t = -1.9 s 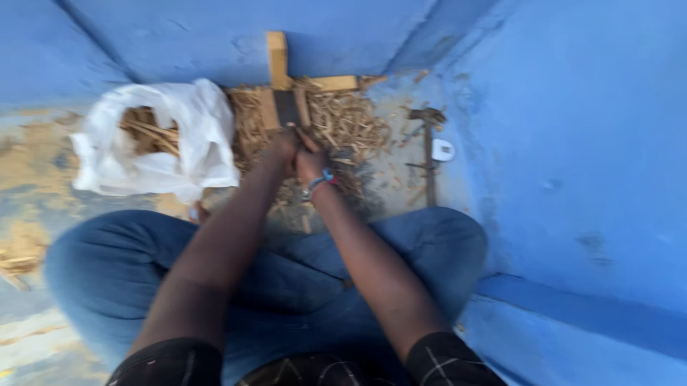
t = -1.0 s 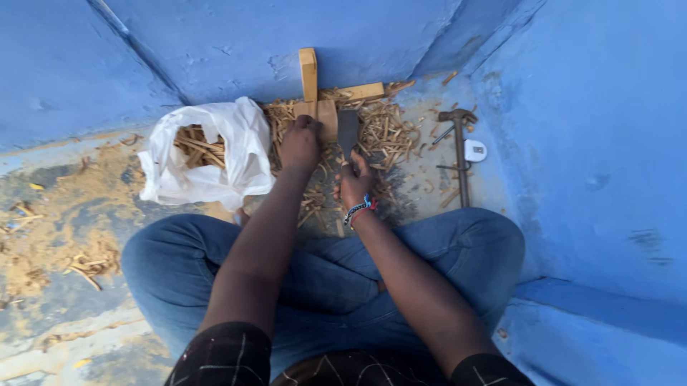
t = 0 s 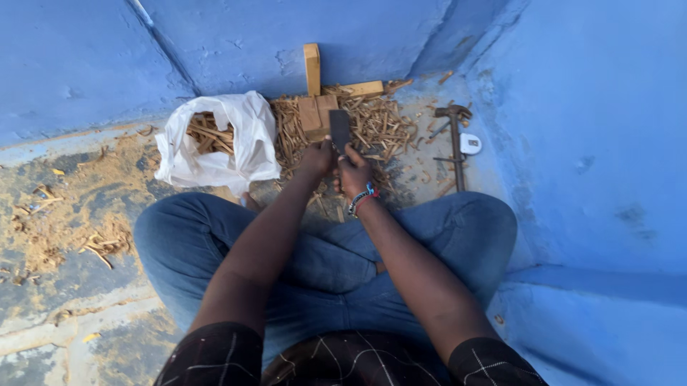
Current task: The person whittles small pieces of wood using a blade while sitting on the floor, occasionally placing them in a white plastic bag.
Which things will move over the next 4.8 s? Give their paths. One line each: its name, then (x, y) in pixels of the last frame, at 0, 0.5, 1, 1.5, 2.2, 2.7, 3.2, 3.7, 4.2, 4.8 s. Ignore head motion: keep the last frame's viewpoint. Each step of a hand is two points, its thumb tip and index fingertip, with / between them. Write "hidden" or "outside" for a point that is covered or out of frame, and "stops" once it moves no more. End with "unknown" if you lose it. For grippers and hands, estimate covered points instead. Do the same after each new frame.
wide flat chisel with dark blade: (341, 151) (338, 167) (331, 162) (326, 152) (322, 134) (324, 138) (354, 112) (339, 135) (342, 139) (329, 142)
thin wooden stick: (319, 113) (319, 113) (319, 113) (319, 113) (319, 113) (316, 108) (313, 101) (315, 99) stops
left hand: (326, 135)/(327, 147) (334, 150)/(351, 165) (329, 155)/(346, 173) (326, 143)/(342, 160) (321, 129)/(337, 145) (326, 128)/(338, 142) (310, 121)/(309, 119) (313, 124)/(317, 116) (336, 131)/(338, 140) (331, 136)/(346, 156)
right hand: (339, 158)/(344, 144) (338, 165)/(333, 157) (331, 166)/(325, 159) (332, 161)/(328, 146) (325, 147)/(322, 134) (328, 143)/(328, 132) (348, 133)/(357, 121) (339, 145)/(342, 133) (346, 152)/(342, 140) (332, 150)/(329, 142)

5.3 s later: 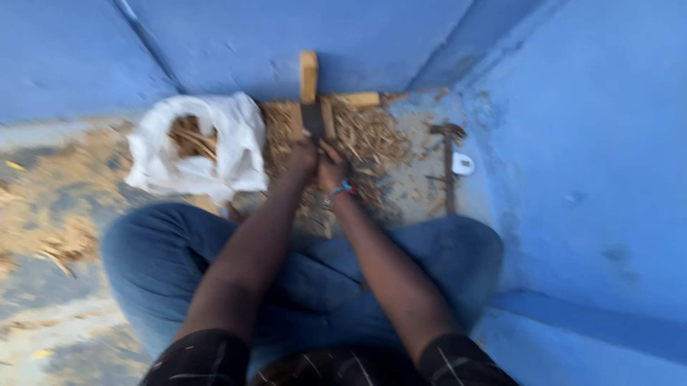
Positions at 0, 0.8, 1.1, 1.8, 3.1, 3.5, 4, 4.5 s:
wide flat chisel with dark blade: (316, 140) (322, 149) (321, 150) (320, 156) (328, 152) (318, 159) (310, 138) (338, 154)
left hand: (313, 133)/(317, 142) (299, 135)/(299, 129) (299, 134)/(300, 128) (319, 148)/(329, 165) (330, 148)/(340, 164) (316, 150)/(326, 163) (314, 139)/(325, 150) (339, 153)/(343, 162)
right hand: (320, 148)/(320, 134) (323, 159)/(326, 146) (323, 158)/(326, 146) (327, 166)/(324, 155) (333, 160)/(329, 148) (320, 160)/(317, 151) (315, 151)/(314, 139) (342, 166)/(345, 153)

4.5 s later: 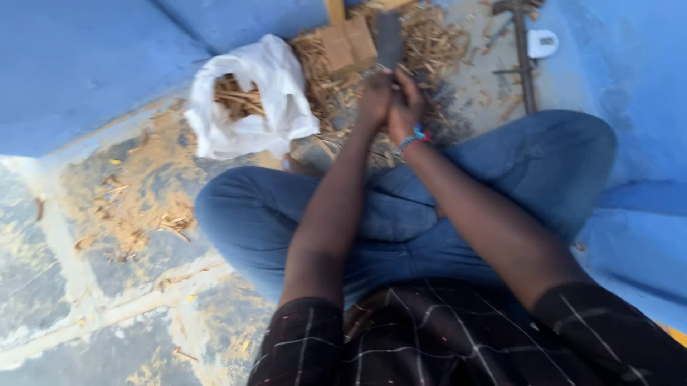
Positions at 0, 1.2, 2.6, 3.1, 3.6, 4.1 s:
wide flat chisel with dark blade: (389, 68) (385, 48) (397, 58) (392, 58) (381, 81) (375, 80)
thin wooden stick: (348, 41) hidden (345, 24) (344, 25) (351, 33) (350, 19)
left hand: (389, 67)/(397, 76) (352, 63)/(349, 53) (368, 64)/(368, 40) (360, 59)/(355, 44) (354, 58)/(337, 27) (347, 57)/(326, 25)
right hand: (396, 82)/(397, 65) (386, 60)/(388, 46) (395, 69)/(399, 56) (393, 71)/(396, 57) (382, 97)/(384, 81) (378, 93)/(378, 77)

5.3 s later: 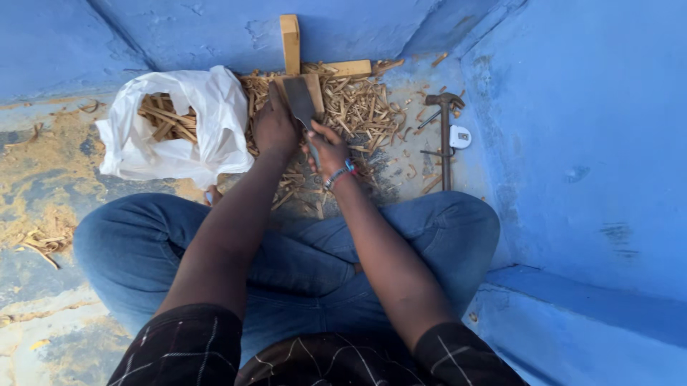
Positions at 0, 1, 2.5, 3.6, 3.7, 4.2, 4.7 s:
wide flat chisel with dark blade: (307, 123) (322, 122) (333, 119) (318, 129) (314, 132) (308, 127) (332, 118)
left hand: (295, 113)/(270, 81) (296, 117)/(292, 85) (293, 114)/(292, 99) (296, 112)/(296, 97) (294, 113)/(286, 86) (295, 121)/(275, 85) (294, 106)/(296, 93)
right hand: (310, 134)/(312, 124) (319, 137)/(323, 126) (329, 132)/(334, 125) (318, 140)/(321, 131) (315, 144)/(317, 135) (313, 137)/(313, 128) (326, 134)/(331, 126)

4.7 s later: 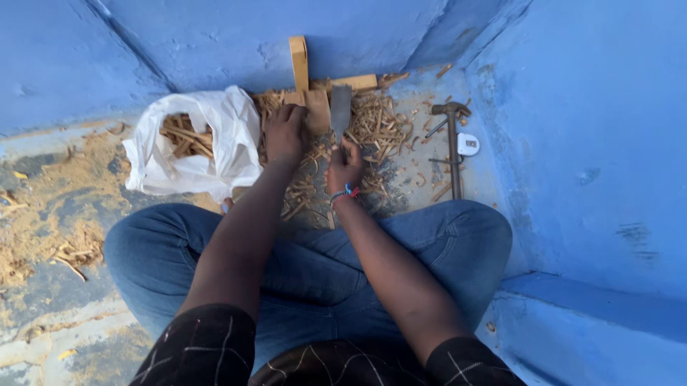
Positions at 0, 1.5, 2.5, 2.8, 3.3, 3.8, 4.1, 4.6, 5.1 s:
wide flat chisel with dark blade: (339, 134) (320, 144) (401, 108) (436, 121) (424, 129) (412, 132) (424, 119) (388, 130) (346, 137)
thin wooden stick: (305, 102) (294, 84) hidden hidden hidden hidden hidden hidden hidden
thin wooden stick: hidden hidden hidden hidden hidden (363, 143) (363, 136) (303, 98) (314, 101)
left hand: (302, 124)/(304, 111) (276, 64)/(282, 71) (232, 130)/(229, 126) (247, 115)/(242, 103) (338, 164)/(351, 155) (356, 148)/(360, 137) (353, 121)/(356, 123) (308, 101)/(299, 106) (315, 123)/(311, 115)
right hand: (334, 149)/(339, 142) (317, 170)/(324, 146) (393, 118)/(405, 100) (420, 128)/(419, 127) (409, 128)/(410, 130) (405, 128)/(405, 131) (403, 133)/(407, 125) (368, 150)/(374, 148) (336, 159)/(342, 142)

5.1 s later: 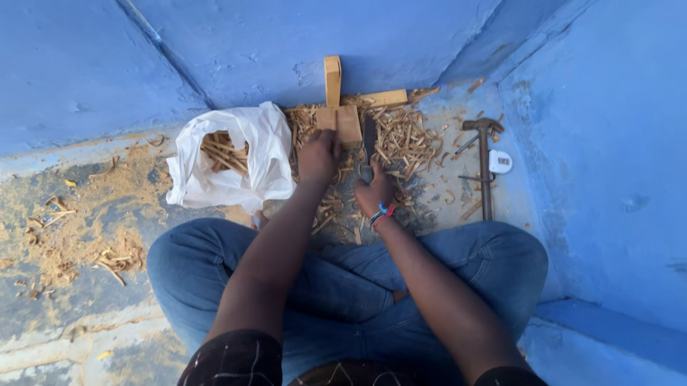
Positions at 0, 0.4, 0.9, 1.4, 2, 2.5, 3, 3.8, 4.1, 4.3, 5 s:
wide flat chisel with dark blade: (368, 155) (357, 157) (359, 161) (363, 177) (366, 180) (359, 176) (358, 171) (355, 180) (354, 178) (353, 172) (348, 158)
left hand: (337, 142)/(333, 134) (340, 144)/(337, 135) (336, 144)/(337, 136) (338, 143)/(327, 116) (337, 146)/(342, 128) (333, 145)/(336, 137) (335, 141)/(337, 133) (356, 168)/(355, 141) (353, 172)/(351, 143) (350, 161)/(351, 134) (347, 151)/(350, 132)
right hand: (358, 177)/(364, 161) (354, 179)/(362, 161) (357, 174)/(355, 178) (362, 191)/(368, 169) (364, 190)/(370, 171) (358, 189)/(363, 170) (357, 187)/(362, 167) (356, 191)/(357, 172) (356, 186)/(354, 173) (353, 183)/(353, 170) (353, 169)/(352, 158)

